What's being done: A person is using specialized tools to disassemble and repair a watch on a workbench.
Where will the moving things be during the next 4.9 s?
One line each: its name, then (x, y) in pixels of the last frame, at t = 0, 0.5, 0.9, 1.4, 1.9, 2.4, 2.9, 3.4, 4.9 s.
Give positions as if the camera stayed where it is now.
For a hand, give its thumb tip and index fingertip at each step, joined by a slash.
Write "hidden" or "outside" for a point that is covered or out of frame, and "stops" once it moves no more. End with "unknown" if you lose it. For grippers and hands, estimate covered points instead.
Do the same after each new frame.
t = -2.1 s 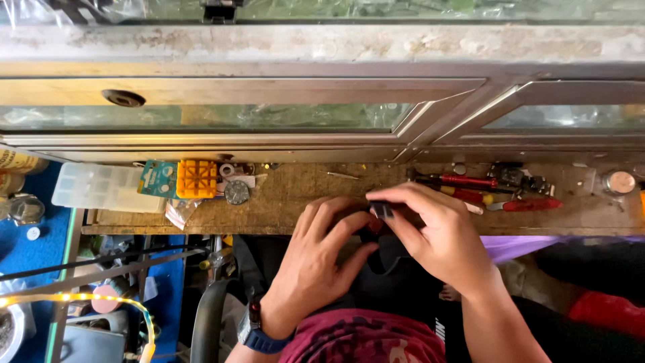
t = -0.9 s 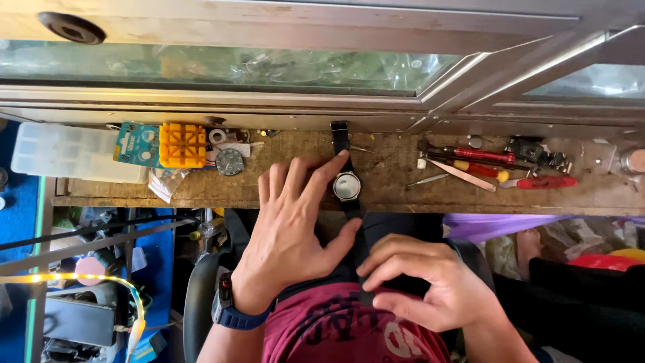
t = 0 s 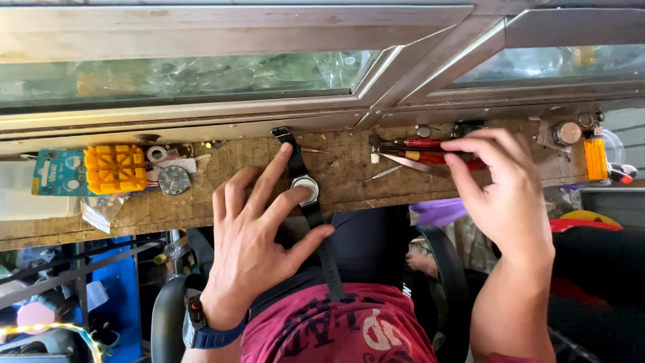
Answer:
red and yellow screwdriver: (433, 158) (440, 153) (477, 150) (337, 162) (320, 158) (315, 160) (312, 162) (309, 164) (307, 170)
right hand: (452, 156)/(448, 145) (454, 161)/(456, 149) (497, 151)/(507, 142) (354, 159)/(356, 147) (340, 156)/(342, 144) (331, 157)/(336, 145) (325, 158)/(333, 146) (312, 169)/(321, 159) (314, 177)/(345, 173)

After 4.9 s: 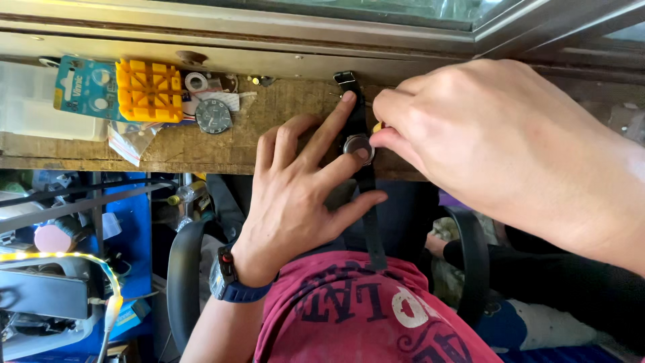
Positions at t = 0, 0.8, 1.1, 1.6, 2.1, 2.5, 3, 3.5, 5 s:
red and yellow screwdriver: (379, 127) (394, 111) (395, 113) (396, 112) (394, 114) (396, 112) (392, 115) (395, 114) hidden
right hand: (379, 138)/(416, 138) (386, 129)/(409, 124) (387, 131)/(408, 123) (386, 131)/(406, 124) (386, 132)/(408, 127) (387, 131)/(406, 123) (384, 132)/(408, 126) (382, 124)/(430, 128) (372, 125)/(440, 124)

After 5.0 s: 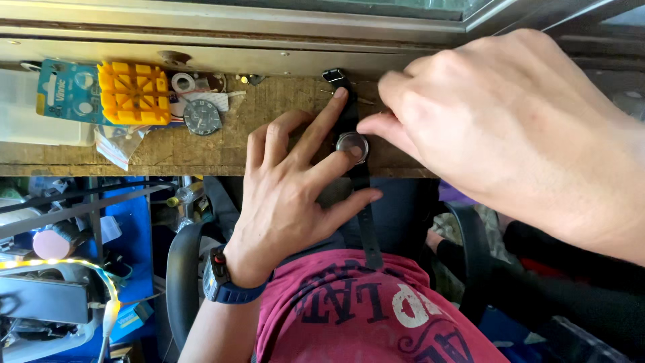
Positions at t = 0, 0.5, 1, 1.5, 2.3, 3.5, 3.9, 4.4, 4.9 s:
red and yellow screwdriver: hidden (470, 107) (532, 92) stops
red metal precision screwdriver: hidden hidden (501, 109) (501, 109) (515, 104) (402, 106) (396, 111) (364, 131) (367, 129)
right hand: (364, 123)/(433, 121) (452, 122)/(425, 102) (530, 92)/(533, 90) (515, 118)/(527, 106) (548, 99)/(534, 93) (412, 101)/(407, 93) (392, 119)/(390, 107) (371, 140)/(413, 141) (423, 154)/(373, 137)

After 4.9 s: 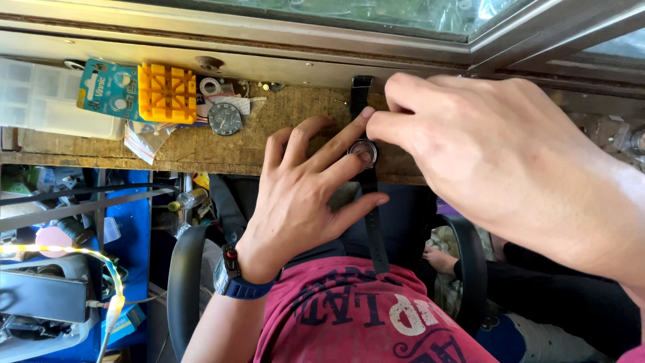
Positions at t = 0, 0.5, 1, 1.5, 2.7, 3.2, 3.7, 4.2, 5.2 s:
red metal precision screwdriver: (382, 134) (385, 133) (388, 131) hidden (399, 159) (395, 157) (394, 157) (384, 163) hidden
right hand: (433, 157)/(388, 141) (387, 140)/(434, 148) (409, 132)/(399, 129) (398, 133)/(420, 133) (395, 165)/(412, 163) (388, 165)/(412, 166) (388, 166)/(411, 165) (385, 175)/(408, 173) (398, 194)/(392, 189)

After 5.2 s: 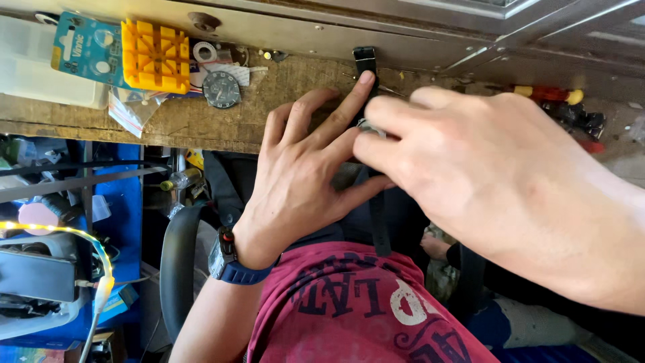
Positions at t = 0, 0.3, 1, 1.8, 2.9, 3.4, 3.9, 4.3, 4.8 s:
red metal precision screwdriver: hidden hidden hidden (402, 138) hidden (389, 146) (431, 126) (470, 115) (416, 118)
left hand: (398, 173)/(371, 133) (396, 173)/(364, 151) (395, 175)/(371, 150) (397, 171)/(361, 152) (396, 173)/(371, 141) (395, 174)/(361, 151) (395, 178)/(370, 144) (395, 177)/(367, 144) (392, 180)/(367, 150)
right hand: (407, 179)/(401, 173) (384, 167)/(423, 161) (388, 166)/(427, 159) (431, 172)/(402, 158) (391, 168)/(402, 142) (390, 157)/(425, 158) (422, 121)/(428, 114) (452, 126)/(458, 104) (382, 130)/(395, 113)

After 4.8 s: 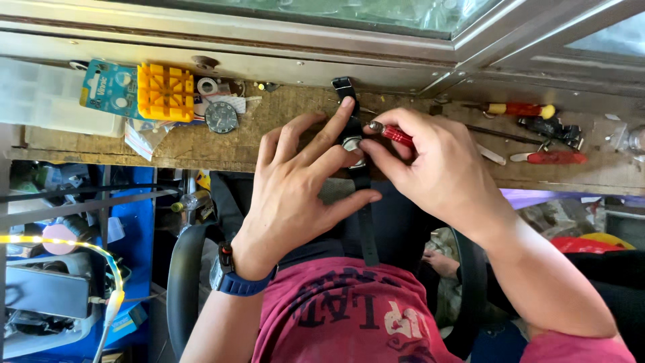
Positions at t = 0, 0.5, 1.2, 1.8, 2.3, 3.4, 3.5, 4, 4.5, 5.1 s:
red metal precision screwdriver: (396, 135) (385, 136) (387, 140) (417, 150) (429, 160) (416, 167) (414, 167) (405, 147) (389, 151) (382, 157)
left hand: (377, 191)/(353, 165) (377, 192)/(357, 159) (377, 194)/(356, 162) (378, 192)/(356, 158) (382, 192)/(357, 124) (382, 192)/(354, 136) (380, 192)/(354, 140) (381, 188)/(344, 112) (371, 178)/(340, 109) (359, 172)/(339, 113)
right hand: (367, 147)/(377, 131) (362, 140)/(375, 134) (362, 141)/(378, 135) (394, 155)/(396, 144) (411, 165)/(410, 152) (405, 172)/(396, 161) (402, 174)/(396, 159) (363, 174)/(391, 148) (356, 167)/(380, 148) (359, 167)/(374, 149)

